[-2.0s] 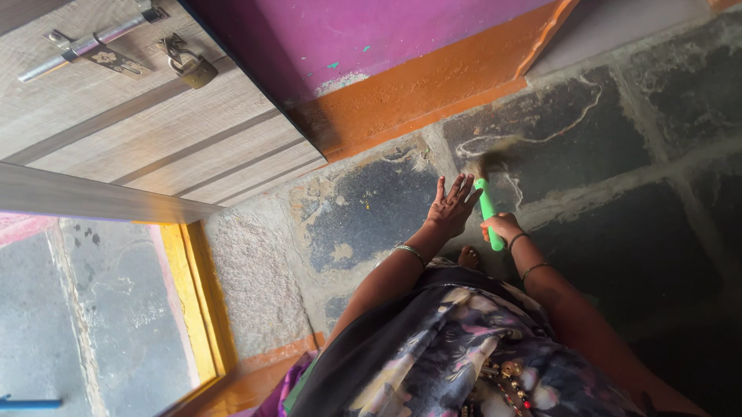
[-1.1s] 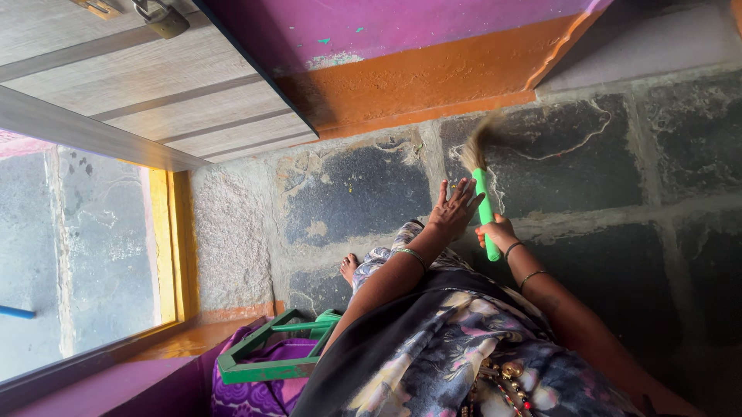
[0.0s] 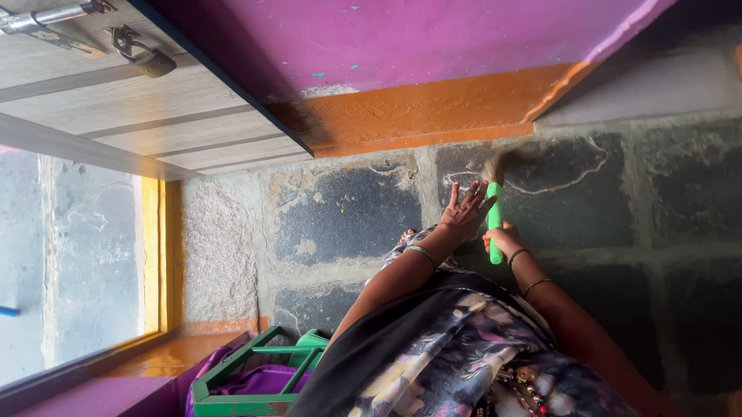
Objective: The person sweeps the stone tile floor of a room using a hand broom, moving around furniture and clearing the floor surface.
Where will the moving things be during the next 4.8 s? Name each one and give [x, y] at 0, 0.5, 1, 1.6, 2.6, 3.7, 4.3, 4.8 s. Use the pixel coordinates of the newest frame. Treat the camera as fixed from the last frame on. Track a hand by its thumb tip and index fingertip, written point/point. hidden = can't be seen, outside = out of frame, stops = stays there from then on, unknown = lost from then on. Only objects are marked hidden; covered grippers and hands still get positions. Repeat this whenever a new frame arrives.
grass broom with green handle: [494, 189] [493, 173] [495, 162] [513, 196] [602, 271] [731, 280] outside outside
left hand: [478, 223]/[494, 195] [485, 191]/[497, 165] [532, 198]/[523, 164] [544, 233]/[540, 195] [673, 327]/[673, 295] outside outside outside
right hand: [482, 231]/[486, 227] [492, 195]/[491, 200] [527, 192]/[522, 187] [551, 230]/[546, 224] [644, 304]/[633, 296] outside outside outside

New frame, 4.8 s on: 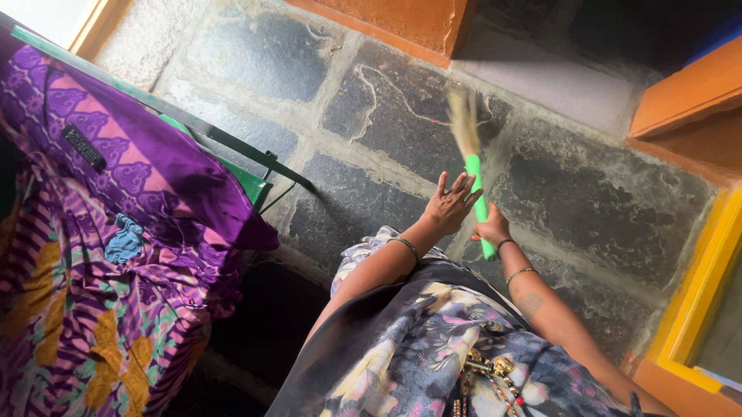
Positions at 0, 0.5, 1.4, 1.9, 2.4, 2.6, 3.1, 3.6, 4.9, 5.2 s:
grass broom with green handle: [472, 161] [477, 211] [432, 276] [452, 293] [457, 344] [456, 332] [549, 413] [472, 370] [517, 401] outside
left hand: [457, 215]/[480, 189] [445, 223]/[468, 199] [401, 318]/[422, 293] [402, 346]/[429, 330] [432, 382]/[456, 357] [443, 397]/[470, 369] [460, 416]/[490, 399] outside/[489, 403] outside outside
right hand: [476, 226]/[484, 201] [463, 244]/[469, 229] [416, 307]/[418, 302] [430, 353]/[451, 326] [439, 371]/[438, 370] [446, 392]/[446, 371] [502, 415]/[507, 414] outside/[465, 408] outside outside

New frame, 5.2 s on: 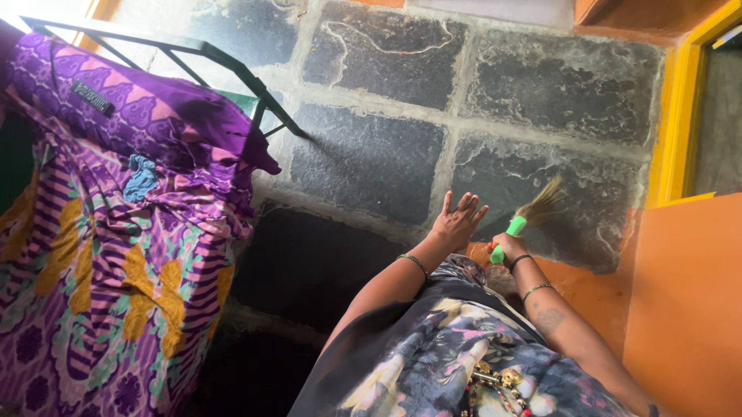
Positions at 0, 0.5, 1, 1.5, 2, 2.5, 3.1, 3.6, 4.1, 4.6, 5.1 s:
grass broom with green handle: [519, 221] [451, 198] [476, 265] [433, 240] [467, 312] [428, 282] [513, 376] [464, 325] [530, 384] [464, 357] outside
left hand: [464, 231]/[485, 207] [459, 265]/[474, 228] [436, 280]/[454, 258] [440, 308]/[452, 274] [424, 326]/[449, 305] [432, 348]/[449, 317] [455, 395]/[478, 372] [467, 414]/[489, 389] outside/[492, 400] outside/[481, 405] outside
right hand: [492, 234]/[493, 234] [461, 252]/[469, 230] [454, 282]/[454, 283] [441, 296]/[444, 270] [447, 326]/[447, 327] [430, 324]/[429, 311] [482, 386]/[485, 387] [472, 378]/[477, 366] [506, 405]/[507, 403] [477, 412]/[470, 388] outside

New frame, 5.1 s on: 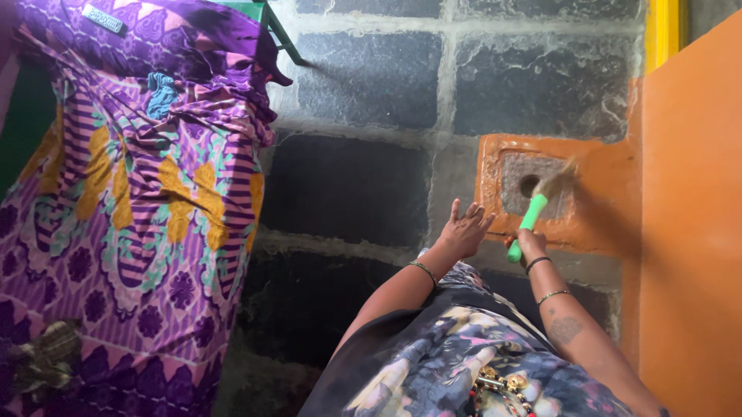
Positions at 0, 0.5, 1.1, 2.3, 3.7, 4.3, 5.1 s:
grass broom with green handle: [539, 202] [459, 193] [509, 246] [549, 307] [534, 329] [517, 310] [390, 284]
left hand: [476, 239]/[491, 213] [464, 249]/[483, 223] [450, 271]/[469, 246] [490, 324]/[510, 302] [526, 388]/[546, 351] [481, 371]/[497, 344] [417, 351]/[426, 322]
right hand: [512, 225]/[514, 228] [473, 236]/[466, 226] [484, 259]/[484, 261] [520, 316]/[519, 318] [525, 370]/[522, 368] [502, 361]/[503, 353] [429, 364]/[421, 334]

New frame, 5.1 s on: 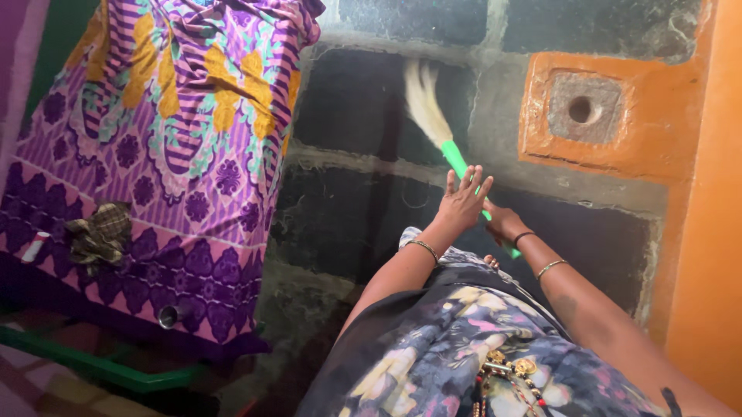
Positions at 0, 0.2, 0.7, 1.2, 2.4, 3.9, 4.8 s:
grass broom with green handle: [450, 149] [429, 178] [482, 146] [450, 150] [450, 108] [392, 63] outside
left hand: [478, 207]/[490, 176] [482, 220]/[490, 180] [488, 188]/[499, 156] [516, 160]/[514, 120] [467, 123]/[476, 92] [423, 103]/[436, 71] [453, 29]/outside
right hand: [485, 227]/[476, 203] [492, 236]/[475, 226] [523, 198]/[512, 185] [517, 169]/[505, 173] [516, 132]/[496, 135] [437, 121]/[443, 115] [503, 37]/[486, 33]

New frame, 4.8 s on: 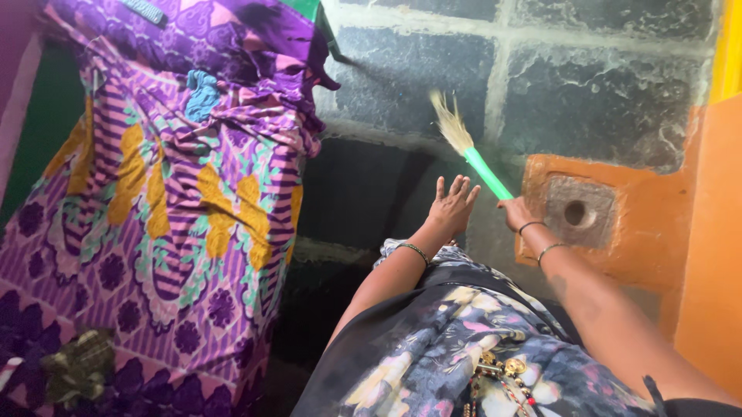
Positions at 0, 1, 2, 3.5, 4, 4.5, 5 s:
grass broom with green handle: [472, 155] [512, 100] [476, 43] [585, 22] [562, 44] outside [599, 37]
left hand: [461, 215]/[477, 185] [510, 161]/[529, 133] [486, 110]/[510, 81] [528, 60]/[556, 32] [539, 57]/[564, 30] [561, 49]/[589, 22] [583, 48]/[610, 19]
right hand: [510, 213]/[492, 202] [559, 163]/[538, 156] [479, 97]/[483, 82] [551, 71]/[575, 69] [538, 80]/[539, 85] [570, 78]/[592, 61] [582, 77]/[581, 80]

